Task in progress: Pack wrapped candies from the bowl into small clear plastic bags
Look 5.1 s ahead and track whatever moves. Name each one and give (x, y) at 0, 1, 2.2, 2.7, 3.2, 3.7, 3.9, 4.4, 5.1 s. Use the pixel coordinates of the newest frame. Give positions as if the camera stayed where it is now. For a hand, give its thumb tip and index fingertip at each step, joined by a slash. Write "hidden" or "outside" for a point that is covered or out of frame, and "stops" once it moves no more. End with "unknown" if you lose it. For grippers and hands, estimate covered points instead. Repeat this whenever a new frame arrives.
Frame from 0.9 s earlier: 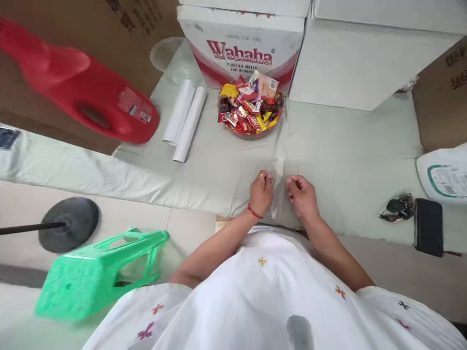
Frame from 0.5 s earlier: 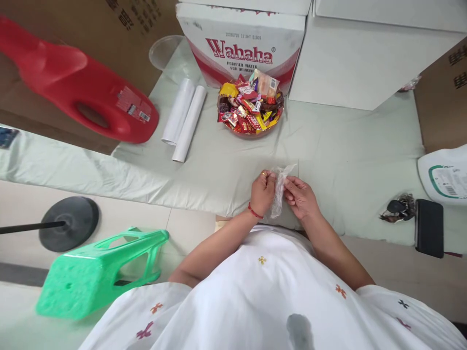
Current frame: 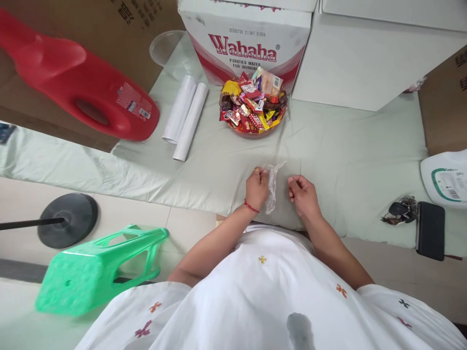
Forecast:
clear plastic film sheet: (272, 185) (285, 175) (278, 178) (282, 184) (286, 190) (288, 184) (289, 194) (288, 192) (284, 196)
left hand: (265, 171)/(267, 177) (287, 185)/(278, 193) (274, 176)/(277, 183) unknown
right hand: (287, 177)/(288, 183) (289, 182)/(288, 183) (290, 182)/(284, 182) (299, 182)/(296, 186) (282, 177)/(283, 180) (284, 180)/(288, 172) (297, 169)/(296, 174) (295, 176)/(293, 179) (288, 180)/(286, 176)

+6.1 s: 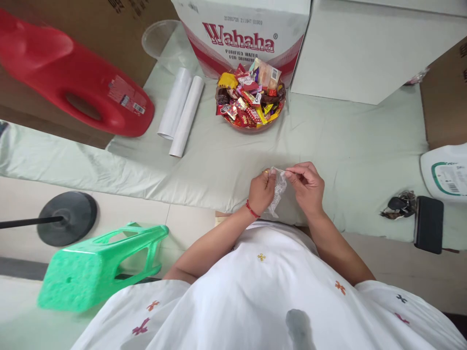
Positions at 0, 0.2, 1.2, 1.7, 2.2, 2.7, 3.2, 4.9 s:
clear plastic film sheet: (278, 190) (278, 186) (274, 182) (272, 185) (266, 171) (265, 175) (269, 184) (265, 188)
left hand: (276, 169)/(273, 184) (274, 169)/(267, 185) (264, 165)/(263, 180) (260, 165)/(267, 171) (244, 159)/(255, 168) (236, 154)/(247, 168) (237, 150)/(253, 163) unknown
right hand: (287, 173)/(285, 172) (295, 170)/(294, 174) (289, 173)/(291, 175) (284, 171)/(285, 177) (276, 175)/(275, 179) (289, 168)/(287, 172) (301, 181)/(298, 185) (271, 181)/(269, 183)

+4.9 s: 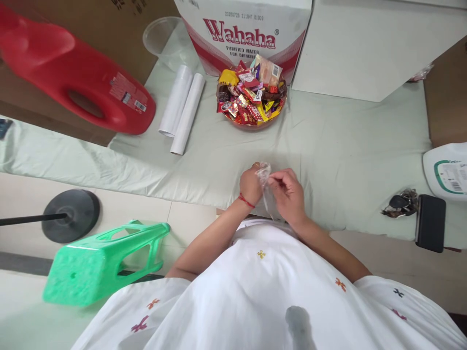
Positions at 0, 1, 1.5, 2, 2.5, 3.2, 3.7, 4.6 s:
clear plastic film sheet: (266, 185) (271, 175) (274, 181) (271, 174) (273, 173) (273, 170) stops
right hand: (272, 178)/(269, 181) (305, 172)/(283, 164) (298, 159)/(293, 166) (299, 160)/(300, 169) (306, 150)/(304, 159) (300, 161)/(299, 167) (298, 178)/(295, 171) (290, 179)/(288, 180)

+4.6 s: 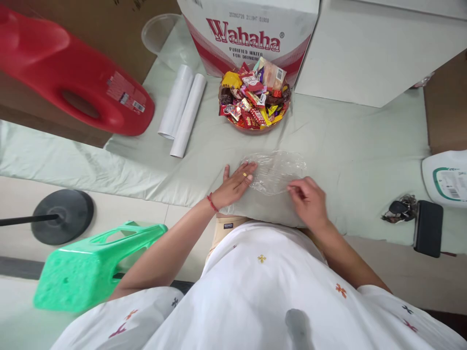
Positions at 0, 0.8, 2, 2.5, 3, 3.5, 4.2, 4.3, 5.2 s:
pale orange snack packet with barcode: (274, 75) (274, 75) (274, 75) (274, 75) (274, 75) (272, 74) (315, 69) (313, 111) (269, 181)
left hand: (251, 176)/(258, 165) (250, 172)/(259, 164) (269, 185)/(261, 163) (267, 182)/(254, 160) (269, 184)/(258, 161) (267, 183)/(257, 161) (267, 183)/(258, 161) (265, 181)/(257, 160) (262, 180)/(254, 158)
right hand: (293, 185)/(290, 186) (262, 194)/(257, 191) (291, 153)/(292, 155) (293, 184)/(295, 178) (309, 163)/(314, 170) (274, 70)/(282, 64) (328, 60)/(328, 68) (323, 101)/(333, 109) (275, 156)/(273, 146)

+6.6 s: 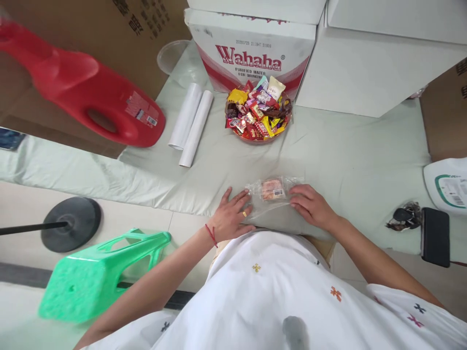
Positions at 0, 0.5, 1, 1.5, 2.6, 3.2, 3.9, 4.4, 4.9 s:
clear plastic film sheet: (274, 192) (269, 188) (272, 187) (267, 186) (279, 193) (429, 100) hidden hidden hidden
pale orange snack packet with barcode: (272, 190) (271, 187) (272, 186) (267, 187) (279, 193) (429, 100) hidden hidden hidden
thick white plastic film roll: (185, 116) (185, 116) (185, 116) (185, 116) (185, 116) (185, 116) (186, 111) (175, 123) (263, 194)
left hand: (254, 227)/(252, 212) (248, 191)/(247, 197) (248, 191)/(248, 193) (263, 191)/(263, 187) (279, 190)/(276, 195) (256, 204)/(253, 203) (184, 129)/(176, 125) (186, 149)/(193, 159) (260, 213)/(259, 209)
right hand: (293, 204)/(287, 205) (286, 183)/(287, 185) (293, 183)/(293, 183) (264, 201)/(260, 183) (277, 196)/(277, 190) (424, 110)/(414, 127) (336, 196)/(333, 198) (317, 190)/(311, 189) (253, 182)/(261, 172)

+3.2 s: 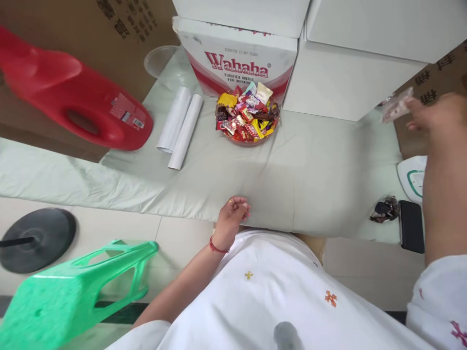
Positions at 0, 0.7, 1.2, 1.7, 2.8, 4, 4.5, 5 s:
thick white plastic film roll: (174, 119) (176, 113) (167, 121) (256, 192) (264, 192) (260, 185) (260, 182) (254, 179)
left hand: (248, 203)/(245, 203) (175, 132)/(166, 128) (178, 149)/(185, 160) (253, 211)/(252, 208) (245, 198)/(261, 204) unknown
right hand: (392, 114)/(387, 129) (324, 194)/(321, 195) (306, 187)/(300, 187) (245, 180)/(253, 172) (275, 191)/(263, 183) (260, 221)/(252, 194) (263, 231)/(253, 191) (263, 210)/(269, 219)

